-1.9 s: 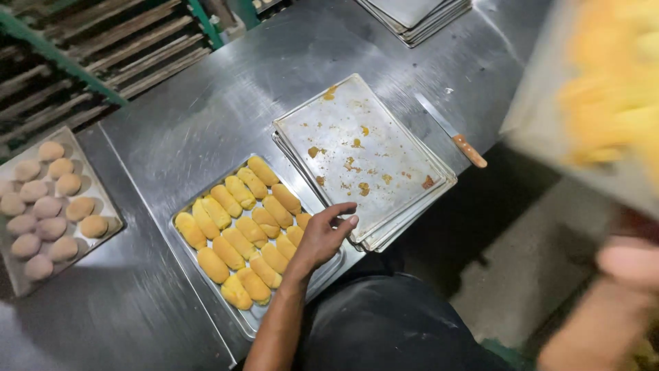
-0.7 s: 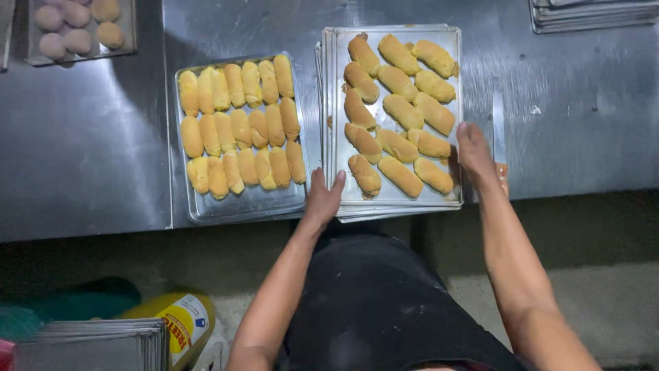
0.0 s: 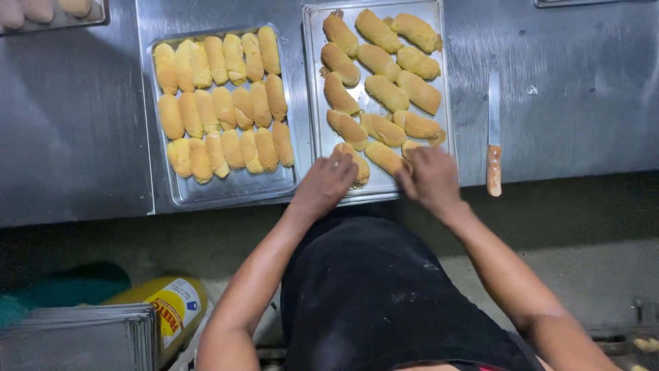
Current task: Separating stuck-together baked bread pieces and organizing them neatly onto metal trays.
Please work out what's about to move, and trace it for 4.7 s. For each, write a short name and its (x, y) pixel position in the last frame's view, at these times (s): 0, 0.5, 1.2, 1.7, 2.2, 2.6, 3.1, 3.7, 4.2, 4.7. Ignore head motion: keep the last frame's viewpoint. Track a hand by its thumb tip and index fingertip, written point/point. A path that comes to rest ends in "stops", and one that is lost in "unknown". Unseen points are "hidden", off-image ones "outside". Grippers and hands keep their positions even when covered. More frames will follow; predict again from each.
golden bread roll: (352, 164) (359, 166) (200, 192) (207, 193) (181, 200) (191, 198) (173, 220) (188, 212) stops
golden bread roll: (387, 159) (391, 153) (310, 167) (244, 184) (236, 187) (257, 186) (246, 202) (262, 197) stops
golden bread roll: (347, 128) (347, 128) (347, 128) (347, 128) (347, 128) (347, 128) (347, 128) (327, 156) (334, 162) (338, 164)
golden bread roll: (416, 153) (416, 153) (416, 153) (416, 153) (416, 153) (416, 153) (416, 153) (394, 171) (394, 167) (416, 172)
left hand: (340, 177)/(347, 161) (358, 170)/(365, 159) (187, 203)/(186, 188) (179, 205)/(184, 192) (145, 213)/(144, 193) (158, 212)/(157, 197) (151, 233)/(146, 209) (321, 158)/(326, 150) (331, 165)/(334, 155) (326, 173)/(324, 158)
right hand: (403, 167)/(412, 150) (399, 172)/(404, 155) (308, 185)/(306, 165) (244, 197)/(226, 183) (246, 192)/(234, 179) (240, 197)/(230, 184) (247, 205)/(233, 189) (393, 183)/(399, 168) (401, 176)/(407, 155) (421, 186)/(426, 164)

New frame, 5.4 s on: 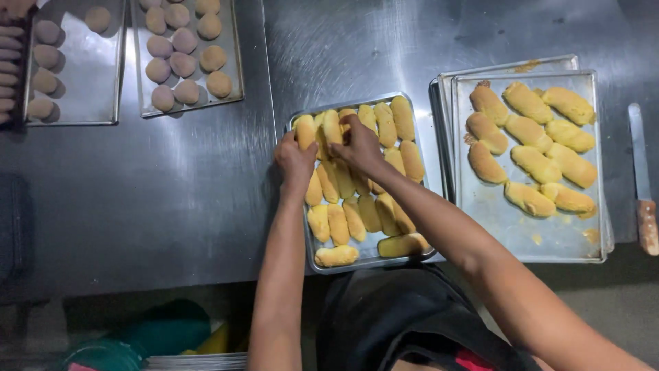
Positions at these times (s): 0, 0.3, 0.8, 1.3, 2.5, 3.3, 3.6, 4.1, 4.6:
golden bread roll: (305, 134) (311, 127) (349, 137) stops
golden bread roll: (332, 130) (330, 124) (368, 134) stops
golden bread roll: (486, 163) (486, 163) (486, 163) (516, 160) (403, 157) (374, 132) (375, 140) (367, 122) (367, 122)
golden bread roll: (568, 105) (568, 105) (571, 125) (601, 104) outside (404, 131) (414, 132) stops
left hand: (316, 147)/(300, 140) (319, 141)/(309, 135) (350, 194)/(338, 183) (534, 159)/(507, 155) (415, 166)/(398, 149) (375, 143)/(369, 127) (385, 155)/(375, 140) (519, 153)/(528, 141) (523, 151)/(529, 139)
right hand: (333, 148)/(345, 125) (329, 141)/(337, 121) (543, 127)/(557, 115) (605, 116)/(614, 97) (630, 94)/(651, 81) (391, 141)/(403, 125) (475, 140)/(483, 127) (550, 149)/(562, 137) (575, 140)/(600, 120)

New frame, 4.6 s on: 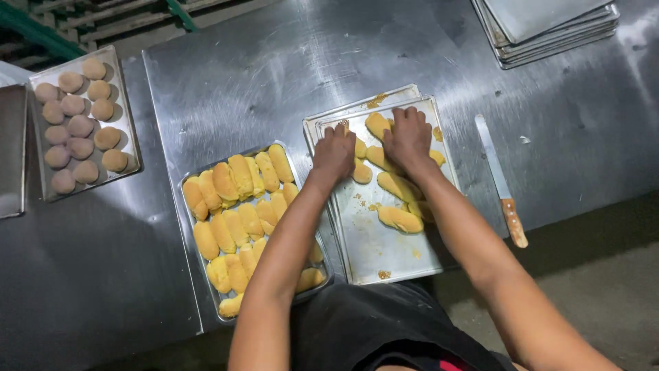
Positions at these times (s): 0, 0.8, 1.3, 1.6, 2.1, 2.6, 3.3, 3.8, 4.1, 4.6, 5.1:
flat metal baking tray: (387, 191) (387, 191) (387, 191) (387, 191) (387, 191) (387, 191) (387, 191) (387, 191) (379, 167) (370, 174) (369, 179)
long knife with wooden handle: (500, 182) (491, 172) (486, 185) (486, 182) (446, 156) (473, 167) (471, 163) (439, 180) (505, 177) (415, 135) (441, 141)
golden bread roll: (380, 128) (380, 128) (380, 128) (380, 128) (380, 128) (380, 128) (380, 128) (380, 128) (380, 128) (380, 128) (358, 128)
golden bread roll: (432, 158) (432, 158) (432, 158) (432, 158) (432, 158) (432, 158) (432, 158) (432, 158) (411, 139) (425, 123) (425, 123)
golden bread roll: (410, 170) (410, 170) (410, 170) (410, 170) (410, 170) (410, 170) (410, 170) (404, 165) (436, 147) stops
left hand: (348, 154)/(351, 143) (327, 219)/(322, 215) (316, 267)/(311, 264) (313, 257)/(304, 237) (322, 247)/(311, 221) (325, 254)/(313, 227) (327, 255)/(313, 227) (325, 254)/(310, 225) (328, 248)/(315, 220) (326, 254)/(314, 222) (324, 258)/(312, 227)
right hand: (384, 133)/(395, 111) (468, 167)/(482, 155) (498, 227)/(507, 220) (486, 222)/(489, 220) (449, 186)/(455, 177) (504, 200)/(500, 182) (512, 188)/(502, 169) (489, 199)/(474, 181) (562, 196)/(547, 175) (453, 146)/(445, 130) (477, 144)/(466, 130)

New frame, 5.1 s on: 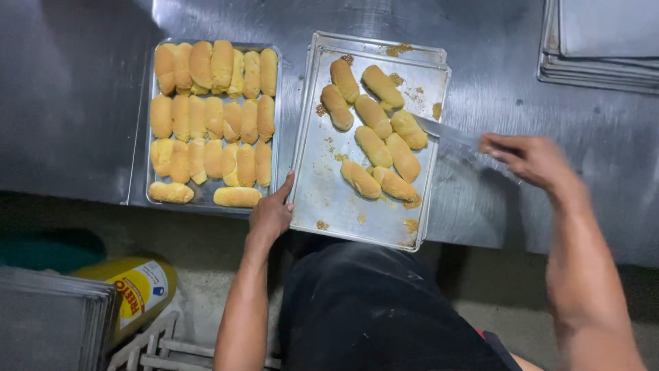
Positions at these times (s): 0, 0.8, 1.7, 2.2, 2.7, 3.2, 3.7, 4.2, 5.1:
flat metal baking tray: (370, 147) (401, 136) (406, 133) (407, 133) (407, 133) (412, 142) (411, 144) (411, 144) (403, 149)
long knife with wooden handle: (458, 137) hidden (323, 137) (324, 142) (332, 159) (349, 153) (326, 152) (324, 148) (347, 154)
golden bread roll: (382, 87) (435, 79) stops
left hand: (293, 206)/(293, 171) (339, 163)/(328, 150) (316, 174)/(309, 151) (319, 173)/(312, 150) (323, 195)/(316, 173) (345, 178)/(338, 155) (320, 183)/(312, 161) (321, 167)/(317, 145) (336, 157)/(328, 137)
right hand: (492, 154)/(489, 136) (468, 153)/(475, 135) (466, 145)/(474, 109) (463, 152)/(467, 118) (468, 147)/(474, 112) (471, 151)/(480, 116) (471, 148)/(477, 113) (464, 154)/(474, 120) (461, 161)/(466, 130)

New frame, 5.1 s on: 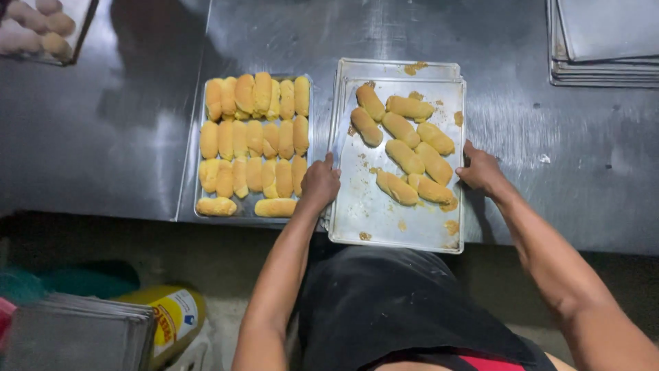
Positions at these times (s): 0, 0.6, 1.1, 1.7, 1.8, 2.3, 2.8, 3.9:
flat metal baking tray: (398, 165) (396, 165) (389, 155) (376, 172) (376, 170) (372, 168) (372, 166) (446, 166)
long knife with wooden handle: (346, 173) (362, 176) (339, 226) (366, 230) (366, 235) (368, 251) (385, 221) (547, 147)
golden bread roll: (396, 188) (396, 188) (396, 188) (418, 197) (423, 195) (486, 187) stops
golden bread roll: (430, 190) (430, 190) (430, 190) (430, 190) (430, 190) (430, 190) (418, 184) (475, 179)
left hand: (337, 176)/(328, 159) (358, 195)/(354, 173) (309, 266)/(314, 246) (348, 254)/(356, 236) (351, 256)/(355, 242) (346, 278)/(354, 259) (372, 250)/(376, 229) (428, 198)/(423, 176)
right hand: (457, 171)/(459, 142) (454, 170)/(457, 138) (449, 162)/(450, 130) (437, 170)/(436, 137) (436, 170)/(434, 138) (431, 167)/(428, 135) (432, 166)/(431, 136) (524, 195)/(538, 174)

